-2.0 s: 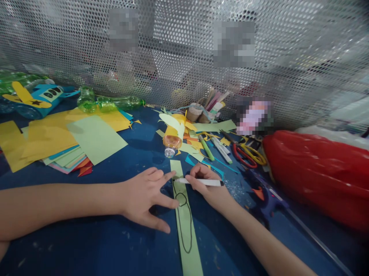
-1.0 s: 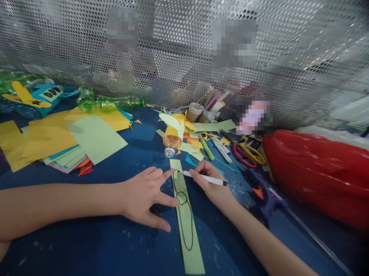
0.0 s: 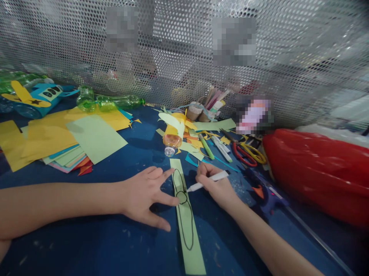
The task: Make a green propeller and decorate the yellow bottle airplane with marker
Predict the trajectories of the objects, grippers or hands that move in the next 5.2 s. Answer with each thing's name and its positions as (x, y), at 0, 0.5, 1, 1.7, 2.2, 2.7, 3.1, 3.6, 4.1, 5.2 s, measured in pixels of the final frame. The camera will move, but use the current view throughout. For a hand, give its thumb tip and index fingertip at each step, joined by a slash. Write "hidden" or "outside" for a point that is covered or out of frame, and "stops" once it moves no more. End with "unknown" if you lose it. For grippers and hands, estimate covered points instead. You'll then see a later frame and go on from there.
white marker pen: (208, 181) (203, 182) (202, 182) (201, 169) (190, 173) (189, 174) (186, 172) (182, 174) (225, 149) (224, 147)
black marker cap: hidden hidden hidden (158, 166) (163, 168) (162, 171) (159, 172) (159, 174) hidden hidden
left hand: (169, 236)/(179, 204) (168, 235)/(178, 203) (169, 236)/(178, 204) (156, 170)/(164, 167) (161, 172)/(168, 166) (163, 175)/(168, 169) (164, 174)/(162, 174) (161, 175)/(160, 177) (165, 171)/(167, 163) (170, 183)/(177, 167)
right hand: (195, 176)/(206, 180) (188, 175)/(201, 181) (189, 175)/(201, 181) (206, 160)/(203, 167) (197, 165)/(204, 173) (191, 169)/(197, 174) (192, 167)/(185, 168) (188, 171)/(181, 171) (231, 150)/(224, 148) (248, 149)/(250, 151)

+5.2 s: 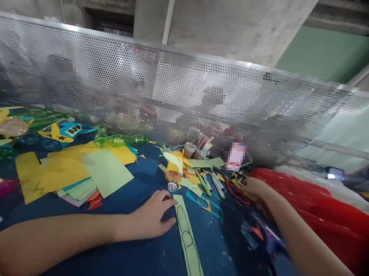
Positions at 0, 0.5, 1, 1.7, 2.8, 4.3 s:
light green paper strip with propeller outline: (187, 239) (187, 239) (177, 250) (176, 257) (178, 178) (181, 185)
red and yellow handled scissors: (238, 189) (224, 194) (201, 203) (183, 205) (202, 200) (200, 195)
left hand: (175, 221)/(180, 203) (178, 225)/(182, 214) (175, 237)/(178, 208) (175, 239)/(179, 203) (181, 169)/(182, 160) (185, 180)/(179, 170)

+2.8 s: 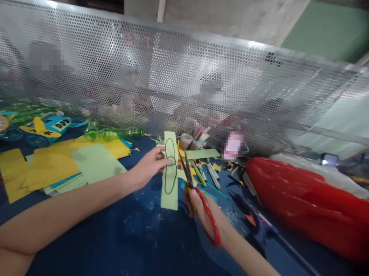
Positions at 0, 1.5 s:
light green paper strip with propeller outline: (170, 170) (173, 178)
left hand: (174, 162)/(175, 152) (178, 173)/(172, 162)

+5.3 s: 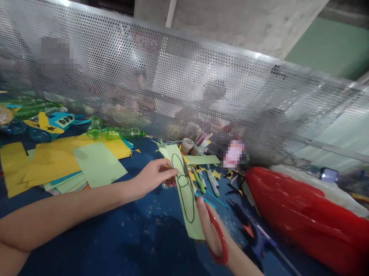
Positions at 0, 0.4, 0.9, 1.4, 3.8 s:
light green paper strip with propeller outline: (185, 190) (182, 189) (183, 189) (180, 190) (179, 200)
left hand: (181, 170)/(176, 175) (181, 164)/(175, 172) (180, 165)/(174, 173) (180, 162)/(175, 169) (182, 174)/(178, 179)

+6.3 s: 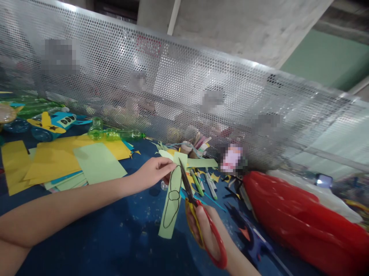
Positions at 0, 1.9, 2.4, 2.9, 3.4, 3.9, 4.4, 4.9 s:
light green paper strip with propeller outline: (173, 199) (172, 209) (172, 210) (169, 211) (165, 205) (185, 190) (180, 176) (167, 172)
red and yellow handled scissors: (194, 202) hidden (195, 205) (195, 205) (195, 204) (204, 200) (209, 199) (195, 201)
left hand: (178, 164)/(177, 174) (183, 176)/(175, 186) (182, 177)/(174, 186) (182, 179)/(169, 187) (183, 179)/(177, 185) (198, 219)/(188, 231) (191, 198)/(184, 175) (187, 184)/(176, 192)

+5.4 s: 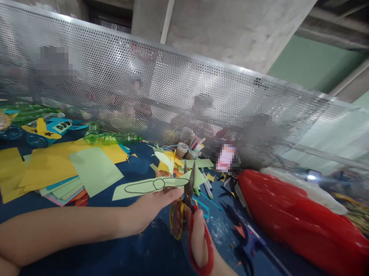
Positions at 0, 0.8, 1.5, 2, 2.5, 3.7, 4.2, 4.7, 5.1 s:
light green paper strip with propeller outline: (153, 186) (154, 171) (152, 165) (151, 160) (153, 159) (155, 157) (157, 158) (164, 155) (162, 153)
left hand: (182, 188)/(182, 197) (176, 177)/(175, 187) (172, 177)/(172, 187) (169, 176)/(167, 188) (169, 176)/(165, 187) (167, 174)/(166, 183) (167, 174)/(167, 180) (170, 164)/(166, 158) (173, 170)/(165, 167)
right hand: (196, 205)/(175, 218) (189, 201)/(172, 209) (190, 201)/(183, 225) (188, 201)/(185, 227) stops

